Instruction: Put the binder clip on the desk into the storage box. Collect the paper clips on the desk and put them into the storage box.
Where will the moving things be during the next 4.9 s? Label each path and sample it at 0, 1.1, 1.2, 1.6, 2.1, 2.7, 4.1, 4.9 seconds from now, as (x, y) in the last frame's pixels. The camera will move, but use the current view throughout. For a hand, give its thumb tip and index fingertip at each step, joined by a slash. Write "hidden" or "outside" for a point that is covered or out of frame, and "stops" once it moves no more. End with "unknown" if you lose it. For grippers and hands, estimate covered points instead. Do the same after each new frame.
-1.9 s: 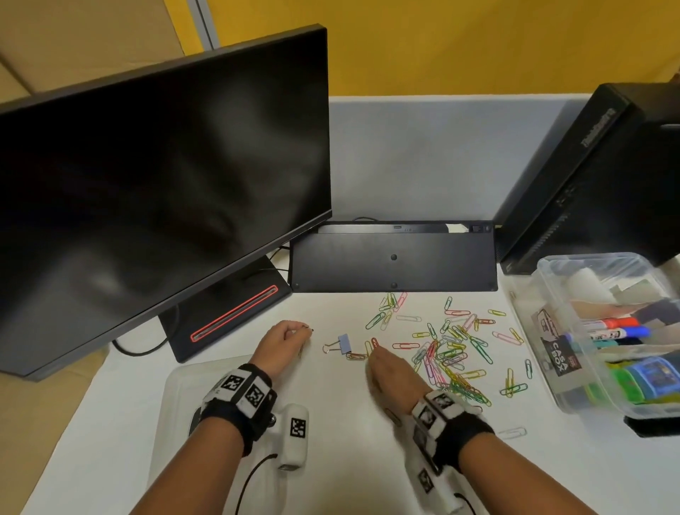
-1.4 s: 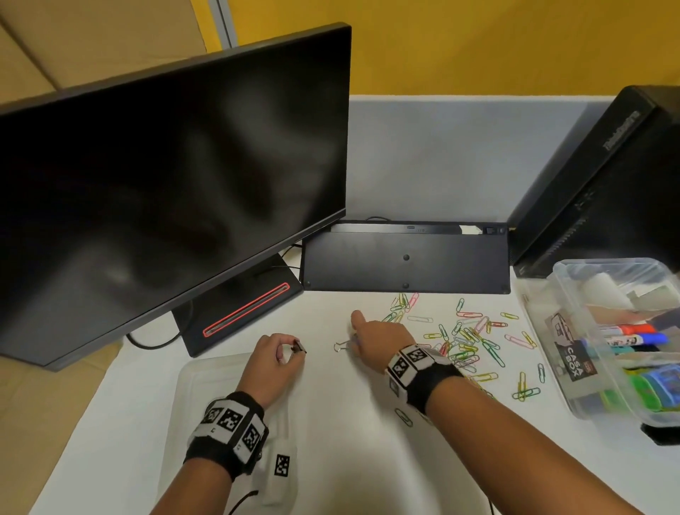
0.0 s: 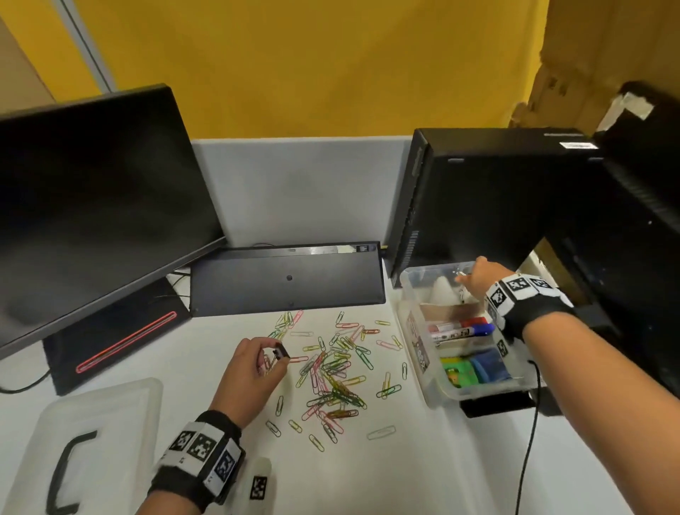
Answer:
left hand: (285, 356)/(283, 344) (469, 292)/(467, 278) (472, 289)/(470, 277) (482, 305)/(476, 272) (330, 362)/(338, 334) (264, 389)/(259, 355) (276, 351)/(281, 322) (277, 358)/(280, 333)
right hand: (455, 277)/(475, 273) (505, 334)/(521, 310) (504, 333)/(522, 308) (504, 333)/(522, 308) (491, 340)/(509, 310) (361, 372)/(390, 346) (351, 342)/(364, 323) (349, 344)/(365, 326)

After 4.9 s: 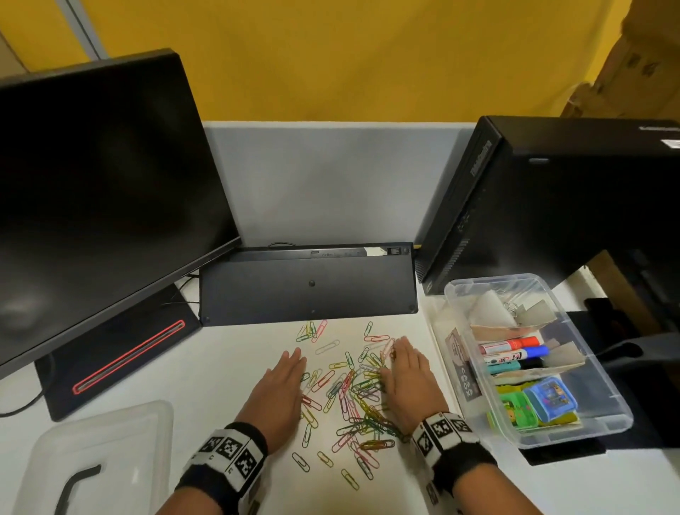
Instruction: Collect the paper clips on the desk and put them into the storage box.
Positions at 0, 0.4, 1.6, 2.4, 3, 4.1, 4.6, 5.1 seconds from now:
clear plastic storage box: (527, 361) (527, 361) (527, 361) (527, 361) (527, 361) (503, 356) (499, 362) (504, 362)
bunch of mostly green paper clips: hidden hidden hidden (386, 385) (477, 296) hidden hidden hidden
bunch of orange and yellow paper clips: hidden hidden hidden (310, 410) (320, 397) (342, 391) (456, 332) hidden
left hand: (304, 381)/(305, 350) (319, 365)/(324, 328) (324, 434)/(314, 383) (313, 411)/(312, 405) (329, 405)/(327, 396) (347, 405)/(351, 399) (464, 339)/(462, 330) (460, 339)/(459, 332)
right hand: (382, 364)/(397, 340) (373, 362)/(384, 335) (366, 411)/(371, 383) (391, 390)/(382, 373) (488, 299)/(482, 300) (545, 371)/(585, 354) (539, 360)/(557, 321) (544, 357)/(557, 318)

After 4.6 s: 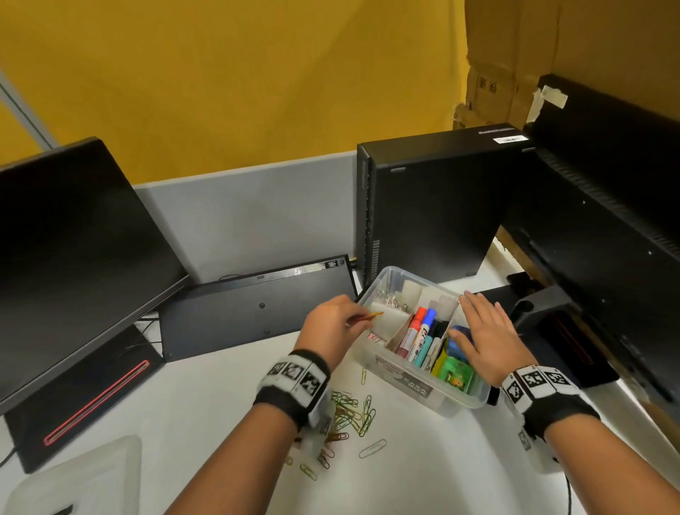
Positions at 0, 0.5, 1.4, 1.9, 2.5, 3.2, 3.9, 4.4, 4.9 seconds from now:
left hand: (373, 320)/(373, 314) (386, 326)/(388, 321) (311, 405)/(295, 376) (296, 412)/(300, 405) (270, 411)/(272, 397) (265, 420)/(267, 406) (393, 314)/(399, 306) (375, 318)/(388, 314) (317, 472)/(297, 405)
right hand: (449, 330)/(461, 294) (454, 326)/(461, 292) (336, 411)/(351, 373) (338, 430)/(327, 418) (339, 405)/(331, 398) (379, 327)/(362, 328) (470, 353)/(482, 323) (475, 357)/(480, 328) (353, 474)/(371, 415)

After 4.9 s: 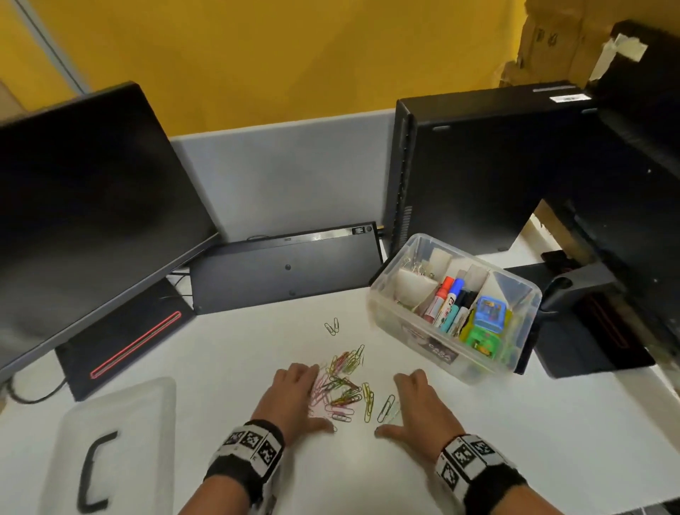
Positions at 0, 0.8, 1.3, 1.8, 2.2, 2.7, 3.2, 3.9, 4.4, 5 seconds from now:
small bunch of colored paper clips: hidden hidden (358, 372) (383, 321) (402, 282) hidden hidden hidden hidden hidden
bunch of pink paper clips: hidden hidden (297, 386) (278, 376) (272, 374) (378, 292) hidden hidden hidden hidden
bunch of green and yellow paper clips: hidden hidden hidden hidden hidden hidden hidden hidden (310, 382) (295, 376)
left hand: (337, 425)/(320, 363) (312, 382)/(319, 375) (298, 390)/(301, 390) (285, 381)/(286, 377) (283, 377)/(282, 374) (388, 293)/(387, 290) (406, 294)/(418, 284) (326, 418)/(296, 361) (310, 383)/(318, 368) (292, 379)/(303, 369)
right hand: (372, 429)/(391, 378) (351, 397)/(342, 388) (357, 375)/(353, 373) (407, 284)/(407, 286) (401, 281)/(393, 278) (490, 325)/(514, 297) (494, 323)/(510, 296) (337, 400)/(332, 350) (354, 414)/(341, 392) (344, 367)/(340, 365)

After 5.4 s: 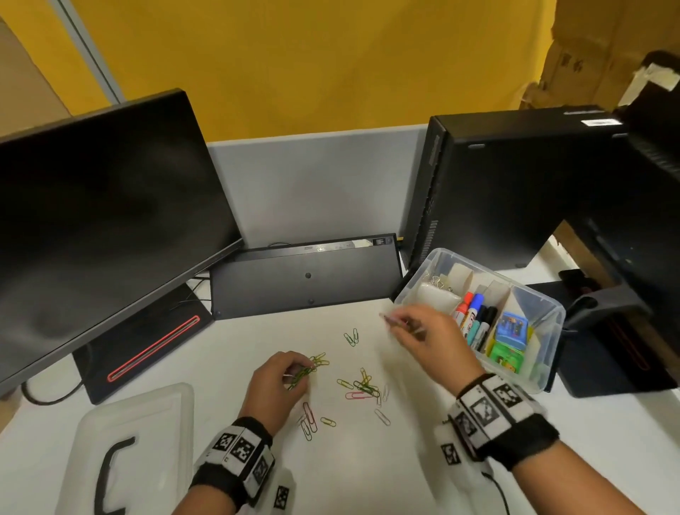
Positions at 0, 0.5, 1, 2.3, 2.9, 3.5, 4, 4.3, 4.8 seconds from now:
bunch of green and yellow paper clips: (305, 370) (307, 373) (352, 355) hidden hidden hidden hidden hidden hidden
handful of yellow, red and white paper clips: hidden hidden hidden (315, 363) (321, 364) (321, 368) (293, 364) hidden hidden
handful of green and yellow paper clips: (362, 388) (362, 388) (362, 388) (362, 388) (351, 387) (362, 372) (395, 377) (397, 385) (401, 398)
left hand: (306, 379)/(313, 369) (307, 385)/(315, 375) (356, 363)/(364, 352) (317, 366)/(312, 346) (322, 367)/(323, 357) (318, 368)/(319, 365) (288, 368)/(301, 361) (266, 398)/(277, 404) (307, 428)/(314, 421)
right hand: (390, 328)/(382, 319) (414, 310)/(414, 305) (500, 305)/(500, 289) (443, 337)/(440, 317) (351, 390)/(353, 380) (363, 371)/(361, 374) (389, 371)/(390, 384) (399, 397)/(390, 409) (383, 415)/(389, 409)

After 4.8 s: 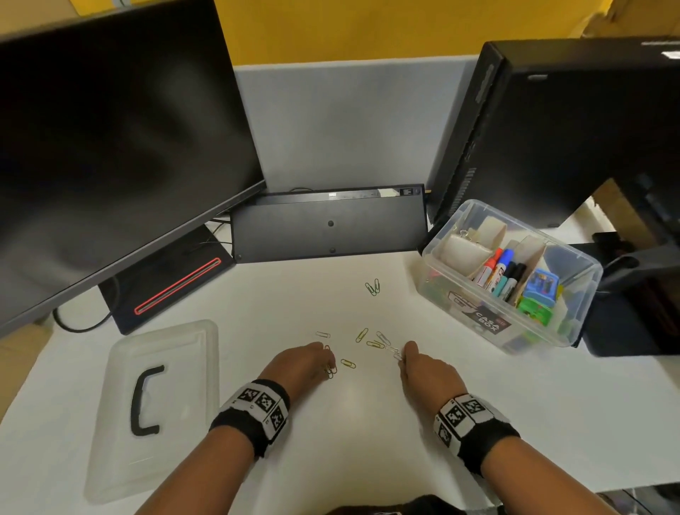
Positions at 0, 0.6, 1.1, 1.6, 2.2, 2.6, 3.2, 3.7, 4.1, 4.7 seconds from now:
handful of yellow, red and white paper clips: hidden hidden (295, 344) (300, 336) (307, 326) (286, 359) hidden hidden hidden hidden
handful of green and yellow paper clips: (425, 344) (428, 360) hidden hidden hidden hidden hidden (406, 351) hidden hidden
left hand: (328, 368)/(335, 362) (316, 337)/(319, 348) (302, 329)/(297, 333) (336, 351)/(335, 347) (306, 322)/(314, 317) (286, 349)/(291, 343) (316, 357)/(313, 359) (310, 337)/(320, 330) (314, 324)/(316, 329) (321, 330)/(319, 330)
right hand: (402, 361)/(407, 356) (418, 330)/(422, 348) (426, 365)/(417, 379) (431, 369)/(423, 383) (408, 355)/(410, 367) (407, 338)/(402, 348) (394, 352)/(394, 351) (398, 335)/(397, 343) (389, 330)/(393, 334) (388, 326)/(387, 338)

